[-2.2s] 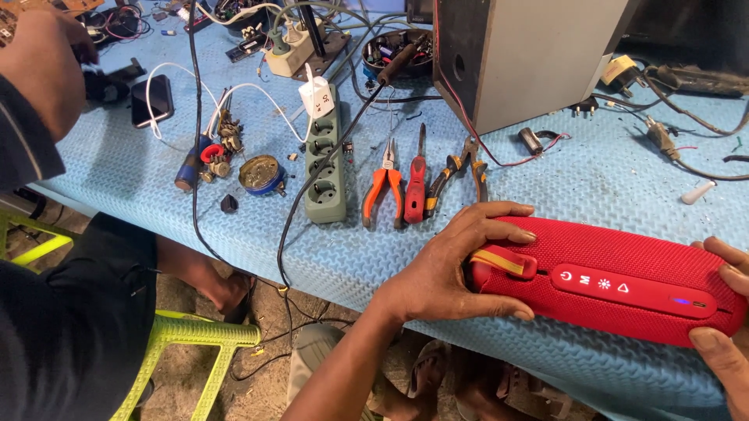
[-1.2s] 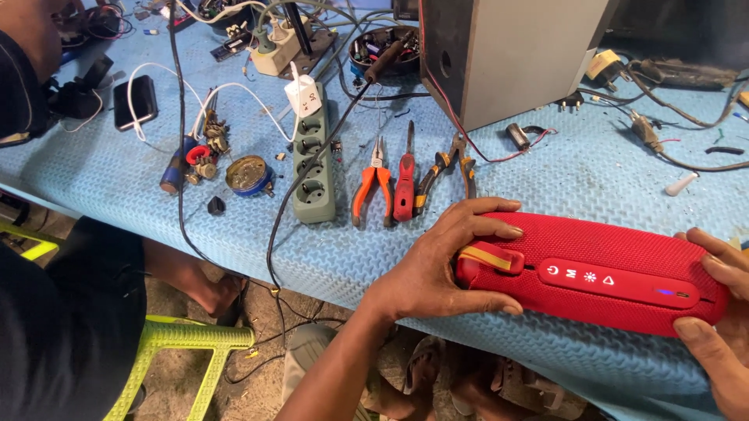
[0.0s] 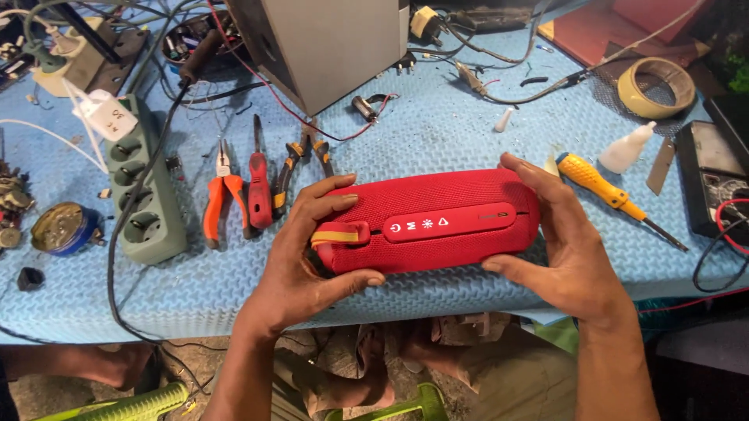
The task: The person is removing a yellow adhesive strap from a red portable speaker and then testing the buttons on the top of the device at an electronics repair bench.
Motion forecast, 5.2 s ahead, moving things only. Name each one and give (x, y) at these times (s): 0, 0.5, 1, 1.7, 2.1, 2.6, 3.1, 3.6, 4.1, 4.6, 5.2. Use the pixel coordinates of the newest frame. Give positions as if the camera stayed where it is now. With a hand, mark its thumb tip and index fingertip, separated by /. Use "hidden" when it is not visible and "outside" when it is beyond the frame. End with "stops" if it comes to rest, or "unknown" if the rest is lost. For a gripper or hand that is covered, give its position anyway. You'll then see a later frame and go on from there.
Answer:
left hand: (379, 279)/(354, 199) (379, 280)/(355, 199) (373, 278)/(348, 193) (352, 265)/(334, 187) (336, 245)/(334, 185) (370, 263)/(342, 181) (328, 246)/(285, 194) (275, 262)/(264, 246) (243, 260)/(212, 234) (279, 229)/(268, 222) (408, 259)/(393, 203)
right hand: (489, 267)/(518, 172) (484, 272)/(513, 173) (487, 269)/(512, 172) (497, 259)/(514, 161) (493, 257)/(512, 161) (486, 259)/(510, 167) (487, 262)/(509, 165) (482, 270)/(512, 162) (486, 272)/(515, 159) (547, 229)/(558, 178) (508, 205)/(515, 208)

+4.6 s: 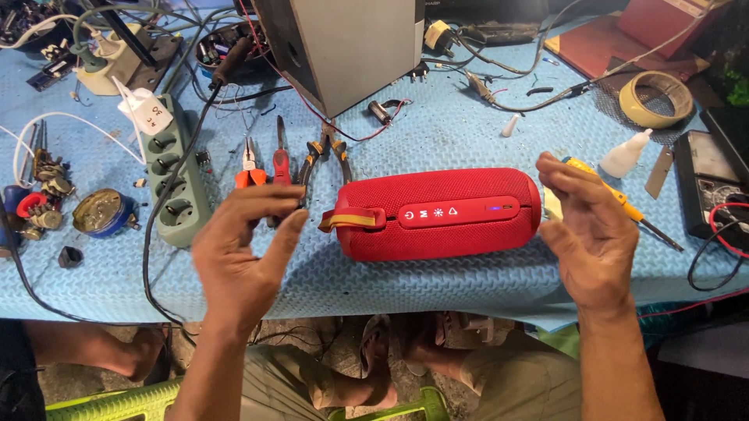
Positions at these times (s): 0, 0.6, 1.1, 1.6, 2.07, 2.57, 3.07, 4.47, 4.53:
red portable speaker: (438, 214) (441, 212) (439, 209) (441, 212) (437, 214) (428, 216) (421, 223) stops
grey-white cable: hidden hidden hidden hidden (71, 366) (71, 366) outside outside outside
left hand: (303, 216)/(294, 209) (418, 247)/(407, 195) (412, 258)/(399, 182) (421, 258)/(405, 187) (403, 261)/(385, 190) (374, 272)/(362, 210) outside outside outside
right hand: (548, 224)/(558, 179) (511, 200)/(517, 201) (474, 244)/(487, 172) (468, 226)/(484, 188) (464, 225)/(480, 183) (462, 222)/(481, 181) (458, 252)/(496, 203) outside outside

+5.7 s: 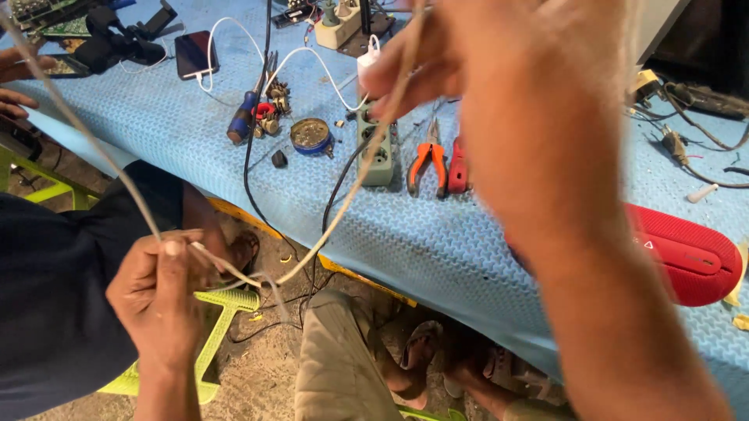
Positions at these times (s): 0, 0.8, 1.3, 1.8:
grey-white cable: (240, 276) (246, 272) (278, 238) (278, 238)
left hand: (177, 245)/(196, 242) (246, 330)/(256, 339) (337, 108)/(329, 128) (353, 146)/(371, 158)
right hand: outside/(409, 24) (350, 168)/(341, 153) (349, 345)/(343, 326) unknown

